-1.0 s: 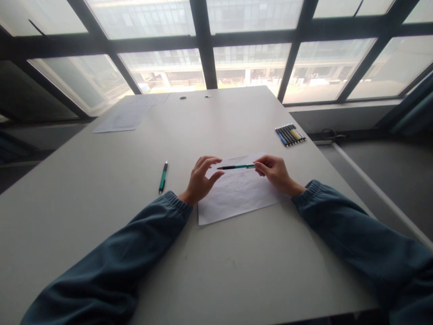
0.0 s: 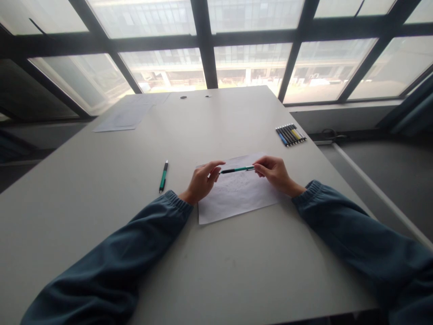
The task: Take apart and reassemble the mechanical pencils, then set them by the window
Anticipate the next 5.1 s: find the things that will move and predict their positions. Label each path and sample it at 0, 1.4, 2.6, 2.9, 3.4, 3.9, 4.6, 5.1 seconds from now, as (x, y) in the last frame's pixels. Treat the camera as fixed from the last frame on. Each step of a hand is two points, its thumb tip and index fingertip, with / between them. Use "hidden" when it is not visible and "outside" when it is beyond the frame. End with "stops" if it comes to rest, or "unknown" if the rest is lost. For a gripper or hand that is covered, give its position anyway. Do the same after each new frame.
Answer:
green and black mechanical pencil: (238, 170) (247, 163) (243, 169) stops
thin pencil inner tube: hidden (235, 174) (240, 174) (247, 176) (247, 176) (246, 176) (242, 172) (240, 174)
left hand: (220, 169)/(225, 165) (227, 176)/(228, 177) (225, 177)/(227, 177) (225, 179)/(227, 180) (226, 180)/(228, 179) (226, 178)/(226, 179) stops
right hand: (254, 166)/(255, 167) (256, 159)/(257, 159) (253, 174)/(254, 177) (257, 175)/(258, 177) (256, 173)/(258, 177) (256, 174)/(259, 178) (256, 168)/(256, 173) (251, 175)/(250, 177)

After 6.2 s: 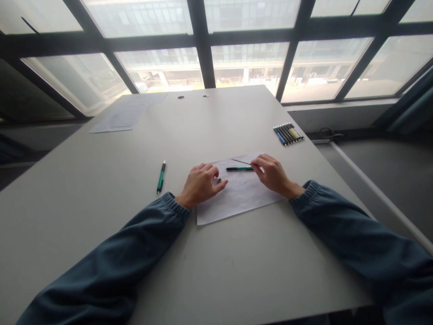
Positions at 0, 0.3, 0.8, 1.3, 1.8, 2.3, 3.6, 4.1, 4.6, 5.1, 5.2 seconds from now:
green and black mechanical pencil: (242, 169) (242, 169) (242, 169) (242, 169) (242, 169) (242, 169) (256, 157) (248, 163) (241, 169) stops
thin pencil inner tube: (244, 162) (244, 162) (242, 166) (237, 173) (237, 175) (236, 177) (225, 159) (227, 167) hidden hidden hidden
left hand: (227, 182)/(218, 179) (222, 179)/(219, 179) (223, 178)/(224, 177) (224, 176)/(224, 175) (228, 177)/(230, 175) (228, 178)/(229, 178) (214, 164)/(215, 165) (220, 169)/(220, 169) (223, 173)/(224, 171) (226, 175)/(223, 172) (226, 175)/(224, 172)
right hand: (254, 165)/(251, 169) (254, 164)/(252, 168) (252, 167)/(250, 172) (248, 173)/(247, 176) (247, 174)/(246, 178) (246, 176)/(242, 177) (261, 158)/(260, 157) (255, 163)/(254, 163) (249, 170)/(248, 169) stops

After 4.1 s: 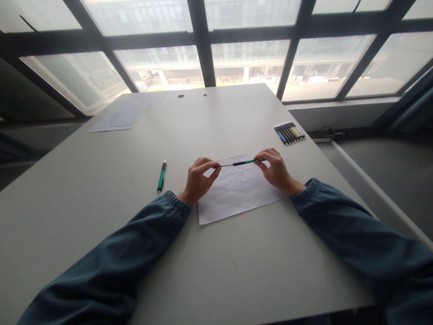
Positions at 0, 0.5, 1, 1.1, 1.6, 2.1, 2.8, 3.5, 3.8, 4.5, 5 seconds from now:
green and black mechanical pencil: (249, 162) (242, 168) (241, 169) stops
left hand: (220, 168)/(221, 167) (224, 171)/(225, 170) (226, 174)/(224, 170) (227, 174)/(224, 171) (227, 175)/(225, 173) (226, 174)/(224, 170) (222, 169)/(218, 177) (227, 175)/(223, 165) (219, 168)/(216, 179) (226, 173)/(223, 168) (222, 168)/(218, 180)
right hand: (256, 161)/(255, 162) (250, 168)/(249, 168) (248, 170)/(249, 170) (248, 171)/(248, 171) (250, 170)/(248, 171) (247, 173)/(246, 174) stops

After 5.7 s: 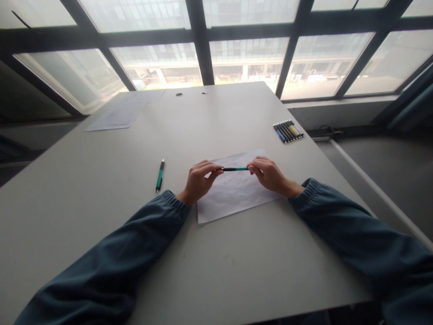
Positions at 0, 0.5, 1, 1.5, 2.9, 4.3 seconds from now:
green and black mechanical pencil: (239, 169) (232, 160) (232, 162) (272, 137) (278, 135) (278, 135)
left hand: (224, 171)/(224, 170) (213, 161)/(212, 160) (214, 162)/(213, 159) (213, 163)/(217, 163) (217, 167)/(221, 169) (218, 169)/(222, 170)
right hand: (249, 167)/(249, 173) (254, 160)/(252, 160) (252, 165)/(251, 167) (283, 143)/(283, 146) stops

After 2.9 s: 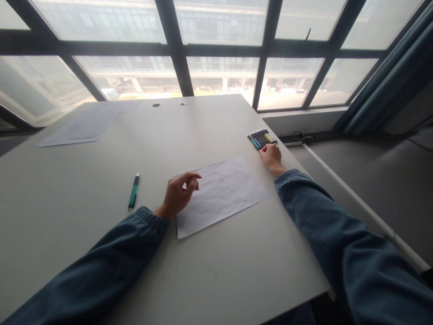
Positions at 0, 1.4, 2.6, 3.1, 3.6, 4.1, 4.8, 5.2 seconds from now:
green and black mechanical pencil: (134, 192) (134, 192) (134, 192) (134, 192) (134, 192) (131, 195) (198, 168) (212, 170)
left hand: (196, 178)/(201, 180) (197, 180)/(202, 181) (198, 181)/(203, 182) (198, 182)/(203, 183) (179, 174)/(182, 174) (142, 178)/(135, 180) (186, 164)/(183, 160) (194, 174)/(192, 173)
right hand: (260, 151)/(261, 153) (259, 152)/(260, 154) (261, 151)/(261, 153) (260, 151)/(260, 155) (235, 170)/(236, 175) (234, 172)/(236, 176) (232, 168)/(230, 167) (231, 170)/(232, 167)

